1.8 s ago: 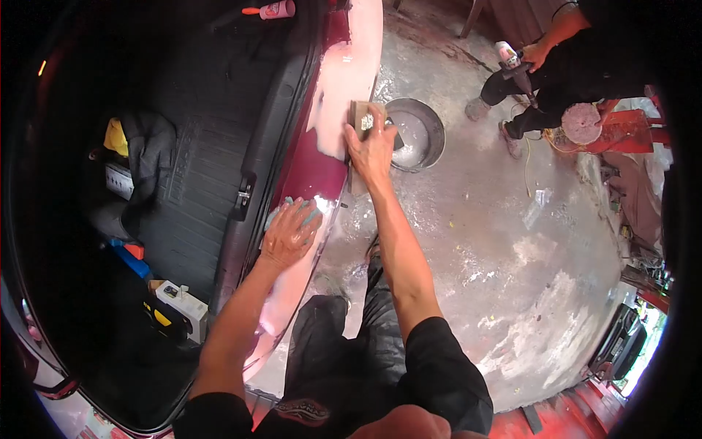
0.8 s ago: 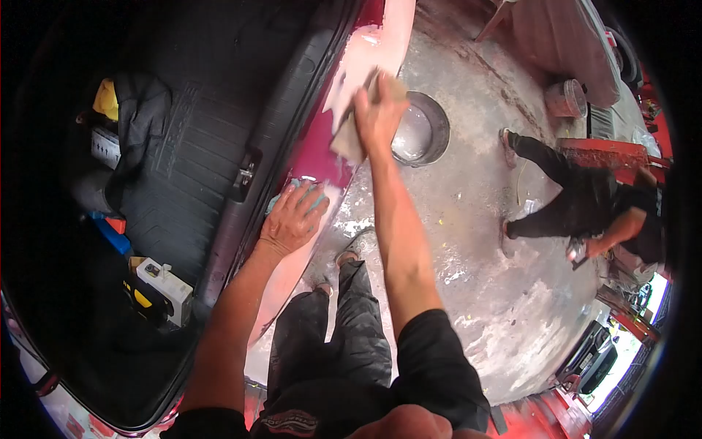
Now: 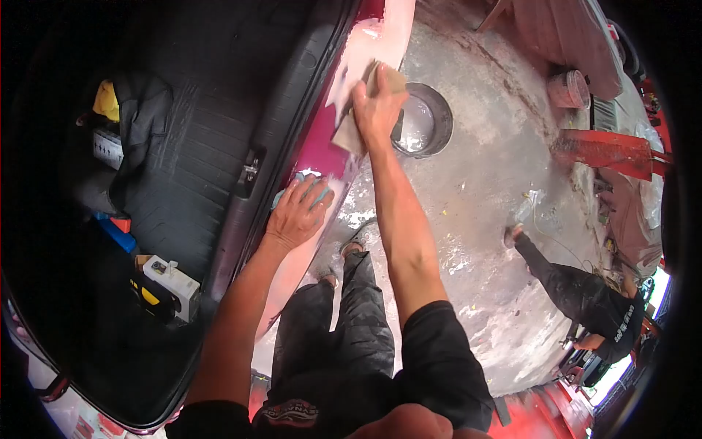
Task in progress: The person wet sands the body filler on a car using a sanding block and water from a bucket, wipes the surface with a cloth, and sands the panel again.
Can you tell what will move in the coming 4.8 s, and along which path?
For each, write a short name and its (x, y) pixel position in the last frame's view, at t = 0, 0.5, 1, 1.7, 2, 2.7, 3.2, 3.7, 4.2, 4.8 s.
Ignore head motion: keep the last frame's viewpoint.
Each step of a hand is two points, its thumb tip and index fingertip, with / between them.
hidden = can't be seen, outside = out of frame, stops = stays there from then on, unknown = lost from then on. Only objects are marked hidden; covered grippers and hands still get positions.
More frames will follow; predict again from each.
sanding block wrapped in tan sandpaper: (366, 109) (367, 116) (367, 155) (367, 134) (365, 99) (364, 94) (365, 103) (366, 114) (362, 147) (355, 102)
right hand: (358, 86)/(383, 70) (358, 97)/(383, 76) (357, 130)/(384, 108) (358, 114)/(383, 92) (356, 76)/(382, 60) (346, 73)/(381, 51) (351, 82)/(376, 61) (353, 98)/(376, 74) (352, 126)/(377, 101) (342, 82)/(369, 59)

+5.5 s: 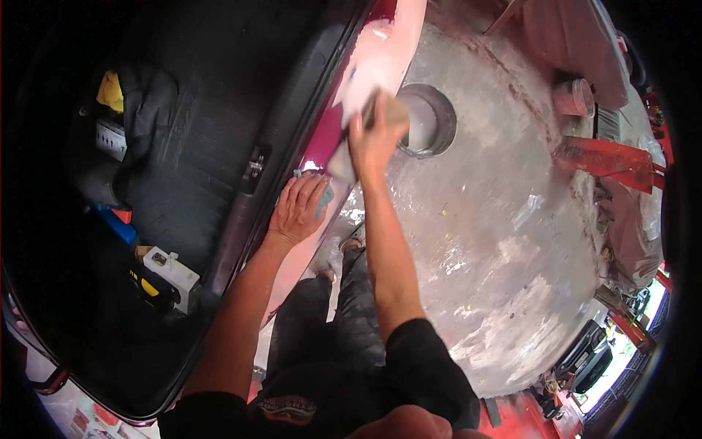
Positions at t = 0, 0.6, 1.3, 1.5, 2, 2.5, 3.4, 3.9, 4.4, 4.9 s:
sanding block wrapped in tan sandpaper: (367, 136) (371, 104) (373, 96) (373, 147) (370, 153) (375, 109) (374, 93) (373, 124) (372, 154) (370, 134)
right hand: (356, 116)/(383, 94) (358, 81)/(386, 62) (358, 78)/(386, 57) (360, 123)/(389, 101) (357, 133)/(382, 110) (366, 88)/(394, 70) (361, 73)/(388, 54) (359, 104)/(386, 82) (357, 134)/(387, 111) (358, 113)/(387, 93)

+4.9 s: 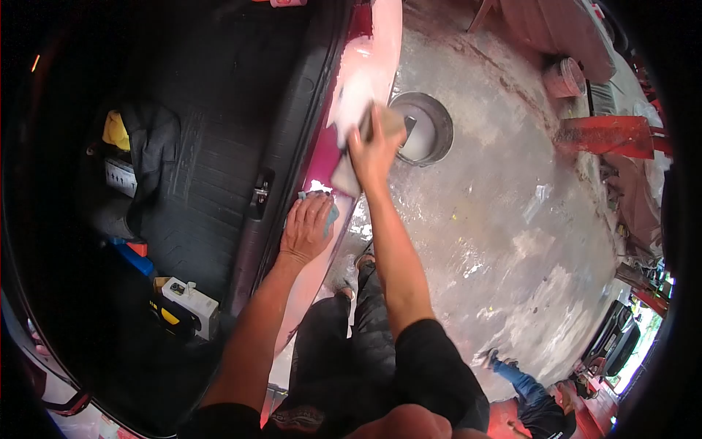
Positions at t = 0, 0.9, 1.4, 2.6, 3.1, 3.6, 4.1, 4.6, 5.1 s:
sanding block wrapped in tan sandpaper: (366, 149) (354, 121) (364, 116) (364, 118) (366, 148) (367, 162) (392, 186) (464, 364) (444, 383)
light blue cloth: (316, 212) (319, 208) (321, 209) (316, 212) (318, 213) (325, 215) (376, 242) (396, 195) (458, 118)
left hand: (328, 223)/(329, 199) (329, 224)/(328, 200) (328, 223)/(328, 199) (328, 223)/(328, 199) (328, 224)/(329, 198) (329, 222)/(329, 197) (328, 223)/(325, 199) (338, 185)/(325, 159) (377, 129)/(391, 108)
right hand: (352, 131)/(377, 107) (342, 102)/(368, 80) (351, 97)/(379, 74) (350, 99)/(376, 75) (352, 131)/(377, 105) (355, 144)/(381, 119) (373, 190)/(381, 154) (460, 352)/(461, 349) (444, 371)/(448, 364)

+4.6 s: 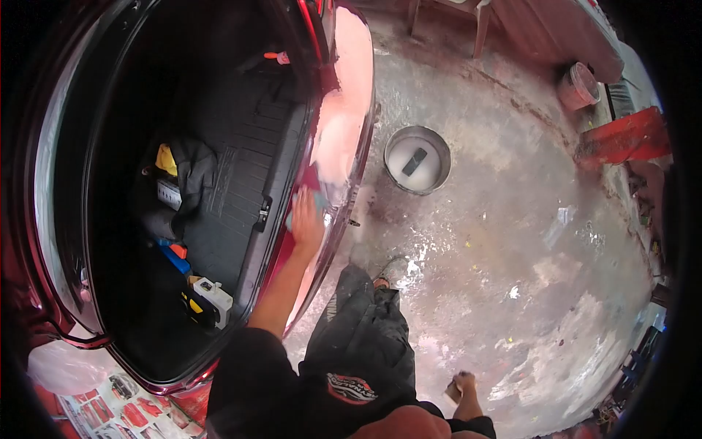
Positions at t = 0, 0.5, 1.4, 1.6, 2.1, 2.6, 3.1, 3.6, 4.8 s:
sanding block wrapped in tan sandpaper: (456, 390) (431, 405) (443, 400) (442, 405) (447, 394) (441, 397) (441, 396) (438, 396) (362, 212)
light blue cloth: (306, 209) (346, 151) (282, 253) stops
left hand: (321, 209)/(308, 189) (347, 164)/(355, 145) (355, 183)/(337, 151) (367, 143)/(345, 113) (357, 182)/(340, 153) (356, 181)/(338, 151) (356, 161)/(334, 134) (348, 222)/(330, 191) (320, 232)/(310, 203)
right hand: (453, 376)/(457, 374) (433, 393)/(440, 388) (444, 387)/(453, 380) (440, 395)/(448, 390) (448, 380)/(458, 372) (442, 386)/(451, 378) (442, 384)/(452, 376) (439, 383)/(448, 376) (350, 200)/(364, 174)

